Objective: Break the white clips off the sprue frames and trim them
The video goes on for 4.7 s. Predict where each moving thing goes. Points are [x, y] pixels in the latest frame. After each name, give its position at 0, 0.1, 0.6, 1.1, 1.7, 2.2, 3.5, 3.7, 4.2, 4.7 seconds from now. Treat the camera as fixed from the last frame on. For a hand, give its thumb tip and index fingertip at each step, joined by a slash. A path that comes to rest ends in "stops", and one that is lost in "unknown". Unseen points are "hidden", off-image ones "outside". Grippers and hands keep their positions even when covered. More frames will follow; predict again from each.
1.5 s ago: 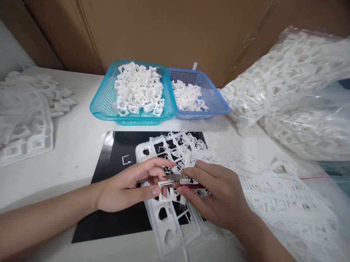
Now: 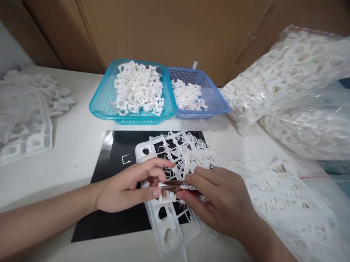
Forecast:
red-handled metal snips: [183, 186] [182, 187] [185, 185] [227, 153] [234, 160] stops
white craft knife: [186, 167] [186, 167] [186, 167] [186, 167] [200, 188] [218, 165] [238, 219] [271, 206] [263, 195] [210, 200]
white square clip: [164, 188] [164, 188] [164, 189] [163, 191] [164, 172] [165, 171] [166, 173] [167, 171] hidden hidden
left hand: [159, 190]/[175, 168] [160, 190]/[175, 167] [161, 189]/[175, 168] [161, 191]/[176, 195] [162, 181]/[168, 167] [161, 178]/[164, 169] [162, 176]/[163, 169] [163, 177]/[163, 170] [143, 128]/[145, 117] [158, 199]/[163, 188]
right hand: [179, 188]/[191, 192] [179, 188]/[192, 194] [184, 185]/[192, 190] [219, 150]/[225, 154] [195, 166]/[194, 175] [192, 171]/[198, 183] [182, 180]/[178, 184] [201, 165]/[199, 167] [199, 168]/[200, 176] [175, 178]/[185, 201]

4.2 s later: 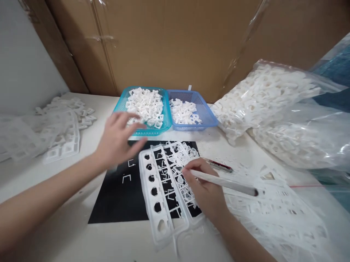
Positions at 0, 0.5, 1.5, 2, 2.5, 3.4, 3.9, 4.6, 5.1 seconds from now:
white craft knife: [221, 182] [191, 190] [189, 210] [194, 209] [193, 210] [185, 214] [191, 211] [190, 215] [190, 211]
white square clip: [154, 191] [155, 191] [155, 190] [154, 192] [128, 172] hidden hidden hidden hidden
white square clip: [157, 207] [157, 207] [157, 207] [157, 207] [157, 207] [156, 204] [157, 210] [153, 207] [141, 201]
left hand: [145, 137]/[147, 130] [154, 194]/[159, 186] [153, 193]/[159, 190] [149, 192]/[156, 191] [124, 170]/[124, 172] [159, 210]/[159, 205] [148, 211]/[157, 207] [157, 207]/[157, 211] [160, 215]/[154, 217]
right hand: [185, 167]/[186, 174] [168, 176]/[175, 194] [166, 183]/[174, 196] [172, 181]/[179, 195] [170, 182]/[180, 195] [166, 193]/[174, 209] [172, 192]/[182, 207] stops

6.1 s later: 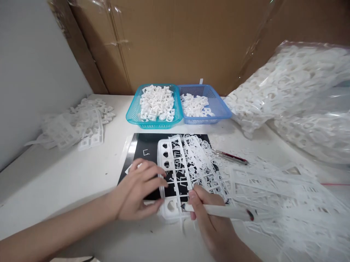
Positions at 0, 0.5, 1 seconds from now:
white craft knife: [218, 211] [210, 213] [205, 227]
left hand: [161, 192]/[167, 184] [177, 215]/[176, 200] [174, 216]/[177, 210]
right hand: [192, 189]/[196, 210] [185, 193]/[190, 211] [184, 199]/[185, 214]

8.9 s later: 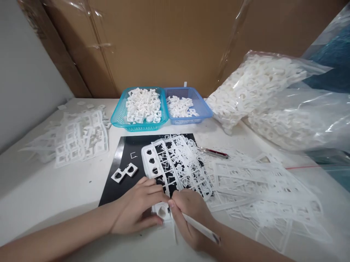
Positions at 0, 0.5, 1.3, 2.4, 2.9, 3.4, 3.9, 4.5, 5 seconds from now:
white craft knife: [197, 226] [203, 225] [208, 213] [207, 206] [179, 157] [175, 187] [173, 190] [178, 183] [179, 182]
white square clip: [162, 211] [165, 217] [169, 213] hidden hidden hidden hidden hidden [126, 159]
white square clip: [155, 171] [155, 171] [155, 171] [155, 171] [152, 171] [154, 172] [155, 172] [156, 173] [110, 152]
left hand: [165, 223]/[168, 208] [164, 227]/[164, 213] [164, 221]/[170, 211] [131, 160]/[132, 163] [154, 174]/[156, 166] [150, 172]/[158, 169] [145, 176]/[149, 177] [152, 173]/[157, 170] [113, 153]/[114, 155]
right hand: [175, 202]/[177, 216] [177, 200]/[181, 215] [175, 197]/[183, 215] [178, 191]/[184, 210] [162, 153]/[167, 164] [164, 165]/[166, 174] [162, 167]/[164, 177] [164, 164]/[167, 173] [164, 164]/[168, 172]

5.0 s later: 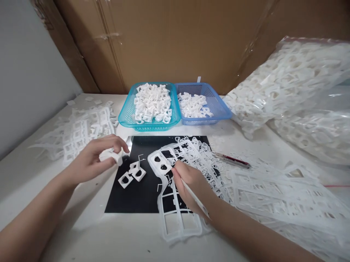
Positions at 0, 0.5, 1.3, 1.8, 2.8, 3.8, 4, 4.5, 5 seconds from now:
white craft knife: [194, 196] [201, 162] [182, 198] [182, 194] [186, 190] [188, 186] [196, 170] [204, 167] [207, 174]
white sprue frame: [174, 193] [175, 196] [174, 199] [173, 195] [173, 188] [172, 183] [172, 183] [172, 181] [174, 180]
white square clip: [118, 156] [127, 157] [127, 157] [127, 157] [127, 157] [127, 157] hidden hidden hidden
white square clip: [164, 167] [160, 168] [163, 167] [163, 167] [164, 167] [130, 144] [137, 150] hidden hidden
white square clip: [157, 159] [157, 159] [157, 159] [157, 159] [157, 159] [157, 159] [157, 159] [162, 154] [164, 153]
left hand: [120, 157]/[121, 159] [158, 172]/[159, 166] [159, 171]/[165, 168] [156, 173]/[161, 170] [156, 172]/[157, 175] [131, 141]/[128, 150] [136, 145]/[138, 141] [163, 154]/[162, 155] [166, 154]/[166, 156]
right hand: [176, 171]/[181, 182] [177, 154]/[180, 166] [170, 167]/[170, 177] [170, 167]/[171, 178] [172, 164]/[173, 174] [173, 164]/[176, 174] [175, 159]/[182, 171] [178, 152]/[180, 163] [179, 155]/[179, 166]

